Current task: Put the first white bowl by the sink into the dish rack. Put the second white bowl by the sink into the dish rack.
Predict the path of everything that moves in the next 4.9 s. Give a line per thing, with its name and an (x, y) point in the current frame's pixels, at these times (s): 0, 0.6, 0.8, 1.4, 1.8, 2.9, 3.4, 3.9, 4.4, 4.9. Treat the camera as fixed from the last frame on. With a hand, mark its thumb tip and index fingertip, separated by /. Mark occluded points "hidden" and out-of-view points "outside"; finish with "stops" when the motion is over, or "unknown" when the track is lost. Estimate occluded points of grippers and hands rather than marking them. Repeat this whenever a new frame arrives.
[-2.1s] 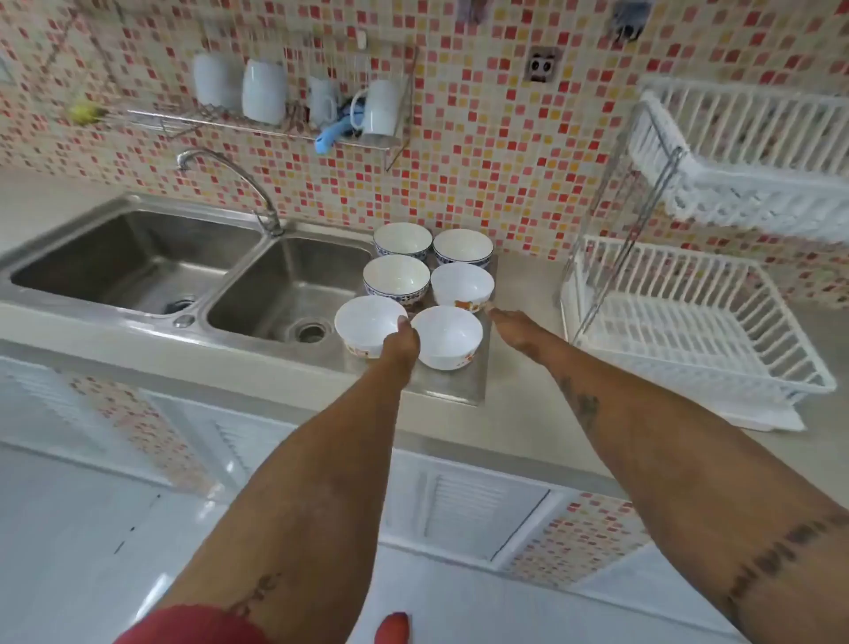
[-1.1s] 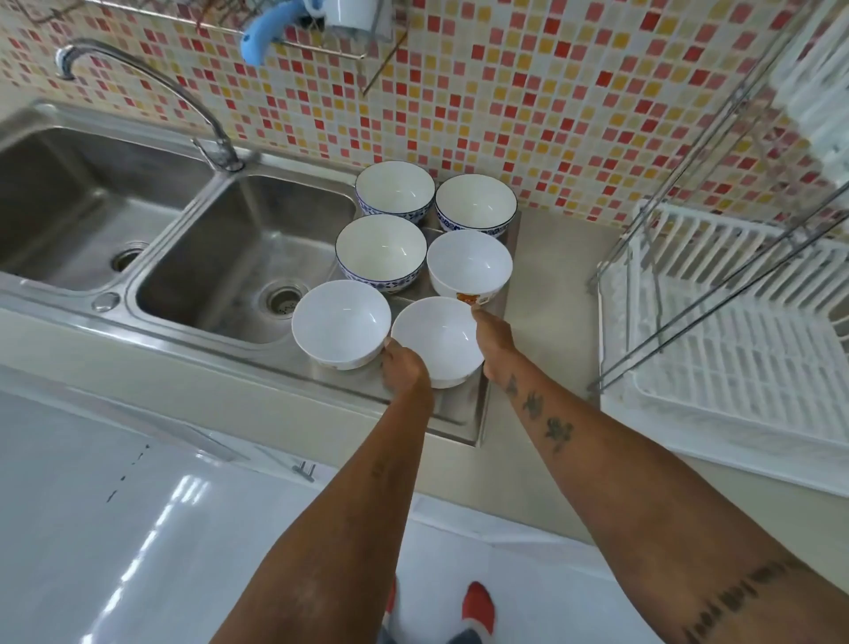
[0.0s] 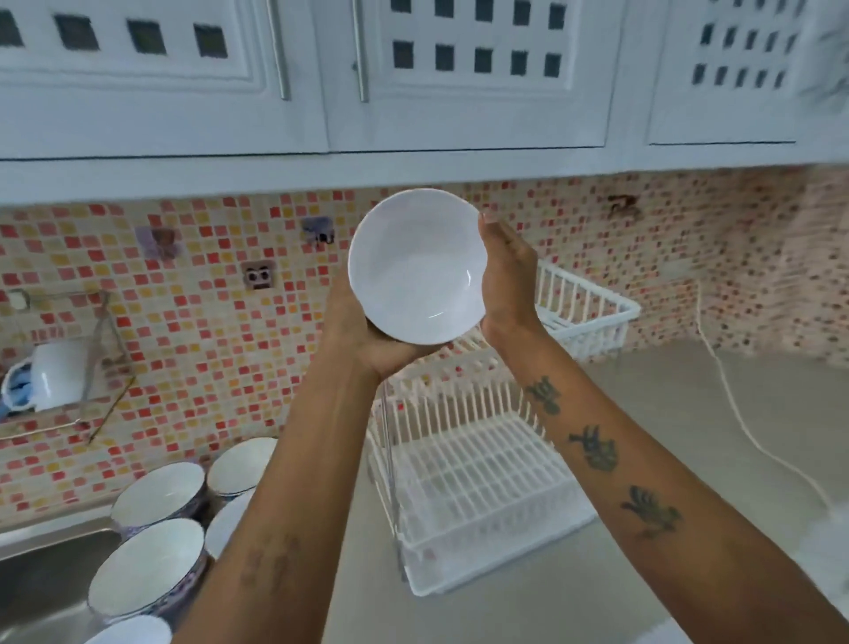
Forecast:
white bowl with small print: (418, 267) (518, 255) (529, 290) (542, 308) (528, 321) stops
white bowl with bear print: (133, 633) (133, 633) (133, 633) (133, 633) (133, 633) (133, 633) outside outside (163, 410) (471, 239)
left hand: (394, 242)/(437, 244) (525, 242)/(489, 248) (544, 296)/(508, 270) (558, 325)/(526, 293) (539, 273)/(505, 274) outside outside outside (108, 427)/(116, 424) (446, 230)/(463, 243)
right hand: (479, 224)/(465, 239) (568, 218)/(539, 251) (535, 250)/(536, 284) (544, 287)/(549, 293) (553, 258)/(546, 264) (138, 612)/(160, 608) outside outside (222, 416)/(211, 379) (510, 263)/(492, 217)

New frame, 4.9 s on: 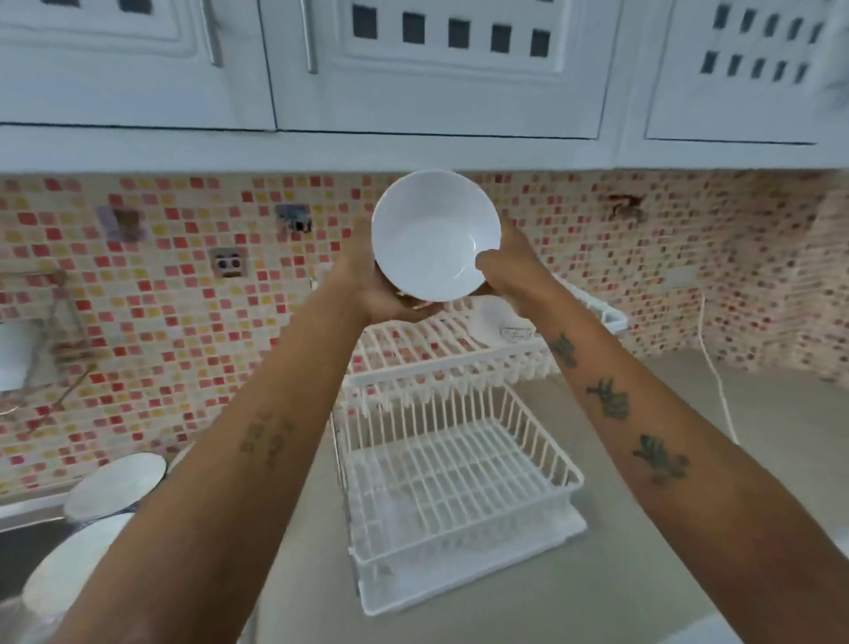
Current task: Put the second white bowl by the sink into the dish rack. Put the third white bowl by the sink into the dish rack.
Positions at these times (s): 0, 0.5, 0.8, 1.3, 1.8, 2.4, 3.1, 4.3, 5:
white bowl with bear print: (435, 235) (517, 232) (532, 279) (533, 298) (529, 307) (523, 319) stops
white bowl with cartoon print: (222, 521) (222, 521) (222, 521) (222, 521) (222, 521) (222, 521) (222, 521) (212, 517) (199, 277)
left hand: (406, 223)/(430, 239) (516, 228)/(479, 227) (538, 299)/(510, 250) (541, 325)/(511, 277) (542, 322)/(512, 288) (321, 212)/(345, 237) (84, 495)/(104, 529) (188, 551)/(190, 532) unknown
right hand: (480, 264)/(465, 212) (589, 209)/(539, 232) (560, 240)/(536, 268) (540, 278)/(539, 285) (541, 283)/(538, 287) (432, 220)/(422, 228) (172, 446)/(188, 440) (245, 503)/(242, 495) (279, 258)/(254, 214)

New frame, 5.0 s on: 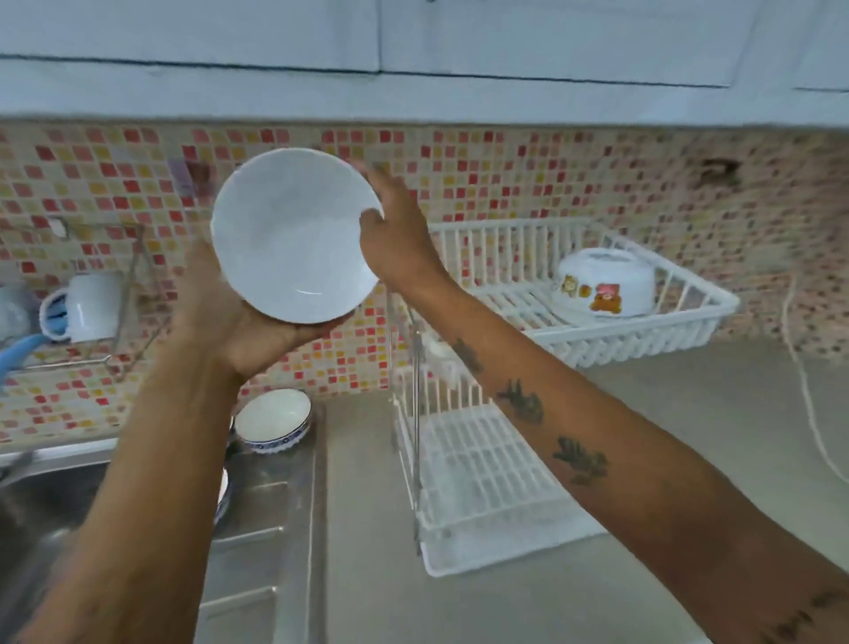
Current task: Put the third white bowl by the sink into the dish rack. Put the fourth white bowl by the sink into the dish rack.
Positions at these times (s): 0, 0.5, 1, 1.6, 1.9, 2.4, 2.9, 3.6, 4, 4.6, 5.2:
white bowl with cartoon print: (297, 235) (593, 210) (616, 232) (609, 272) (606, 271) (617, 266) stops
white bowl with blue floral pattern: (223, 493) (223, 493) (223, 493) (223, 493) (223, 493) (223, 493) (223, 493) (223, 493) (190, 501) (190, 490) (245, 295)
right hand: (375, 217)/(349, 168) (698, 169)/(652, 187) (669, 201)/(632, 232) (646, 246)/(627, 261) (648, 242)/(628, 261) (565, 171)/(549, 168) (127, 338)/(123, 349) (196, 476)/(208, 473) (209, 488)/(218, 487) (222, 468)/(227, 460) (300, 248)/(282, 240)

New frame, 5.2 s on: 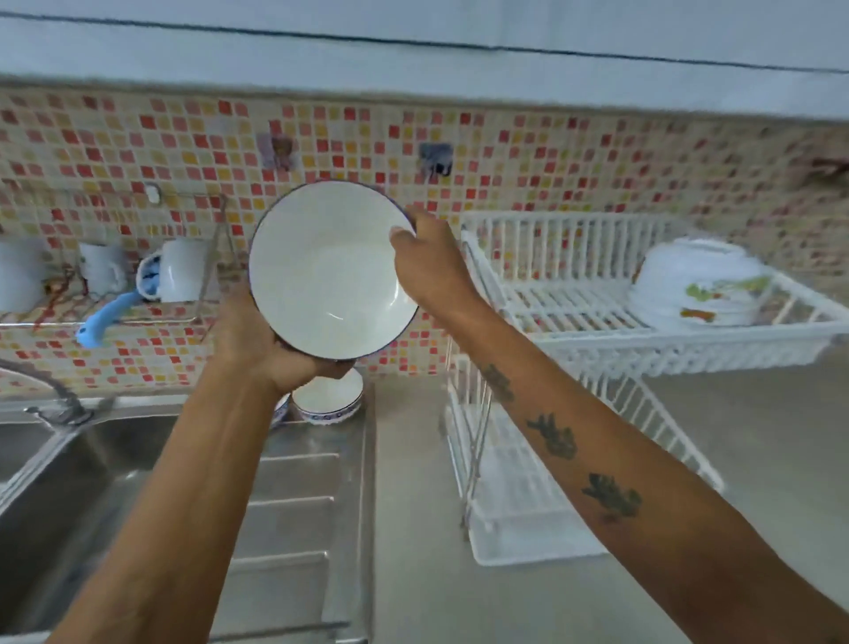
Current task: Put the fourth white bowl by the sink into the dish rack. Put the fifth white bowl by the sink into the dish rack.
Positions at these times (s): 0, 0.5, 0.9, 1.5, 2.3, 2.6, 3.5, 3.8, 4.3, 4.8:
white bowl with blue floral pattern: (333, 271) (589, 201) (593, 264) (574, 303) (564, 321) stops
white bowl with blue patterned bands: (329, 396) (329, 396) (329, 396) (329, 396) (329, 396) (329, 396) (330, 390) (330, 390) (326, 355) (352, 263)
left hand: (289, 255)/(327, 248) (565, 146)/(606, 185) (635, 265)/(578, 250) (590, 333)/(578, 285) (426, 235)/(408, 256) (276, 319)/(278, 345) (316, 402)/(315, 407) (315, 412)/(313, 402) (312, 381)/(316, 379) (307, 233)/(368, 237)
right hand: (397, 228)/(377, 218) (675, 161)/(654, 146) (649, 201)/(616, 251) (595, 284)/(590, 283) (455, 186)/(440, 188) (312, 287)/(317, 294) (353, 397)/(356, 390) (357, 395)/(356, 387) (361, 362)/(361, 347) (420, 261)/(408, 217)

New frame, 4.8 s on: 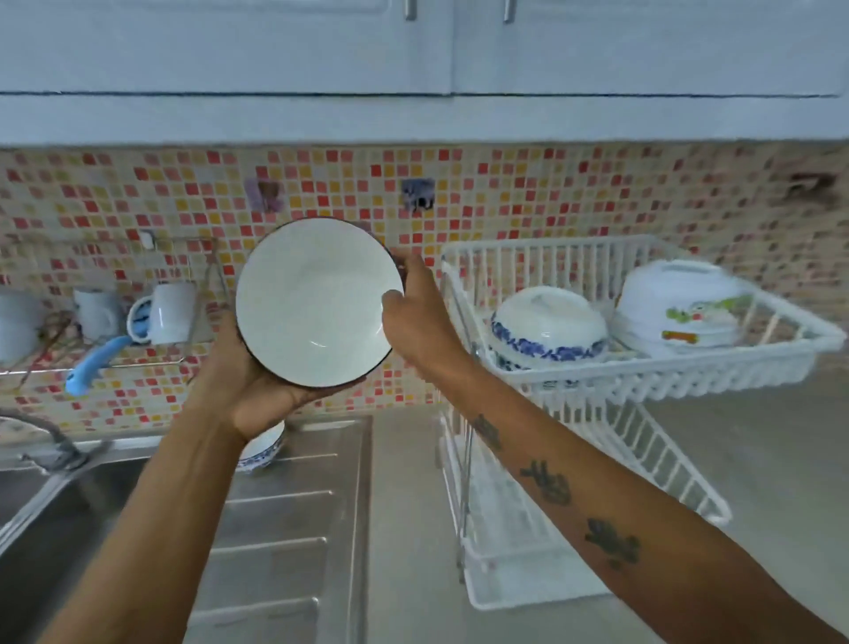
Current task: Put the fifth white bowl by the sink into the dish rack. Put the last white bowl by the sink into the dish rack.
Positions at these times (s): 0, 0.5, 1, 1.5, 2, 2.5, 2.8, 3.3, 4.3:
white bowl with blue patterned bands: (320, 303) (537, 243) (603, 239) (586, 286) (581, 313) (577, 318) (573, 317) (570, 324) hidden
left hand: (273, 276)/(335, 277) (472, 202)/(527, 225) (617, 241)/(543, 215) (598, 304)/(539, 252) (592, 334)/(531, 272) (589, 347)/(527, 276) (592, 354)/(526, 274) (596, 313)/(535, 233) (180, 417)/(186, 434)
right hand: (391, 296)/(378, 254) (597, 234)/(581, 208) (663, 183)/(594, 226) (597, 259)/(584, 284) (585, 285)/(576, 302) (582, 293)/(572, 309) (581, 291)/(576, 274) (592, 241)/(579, 228) (228, 411)/(247, 414)

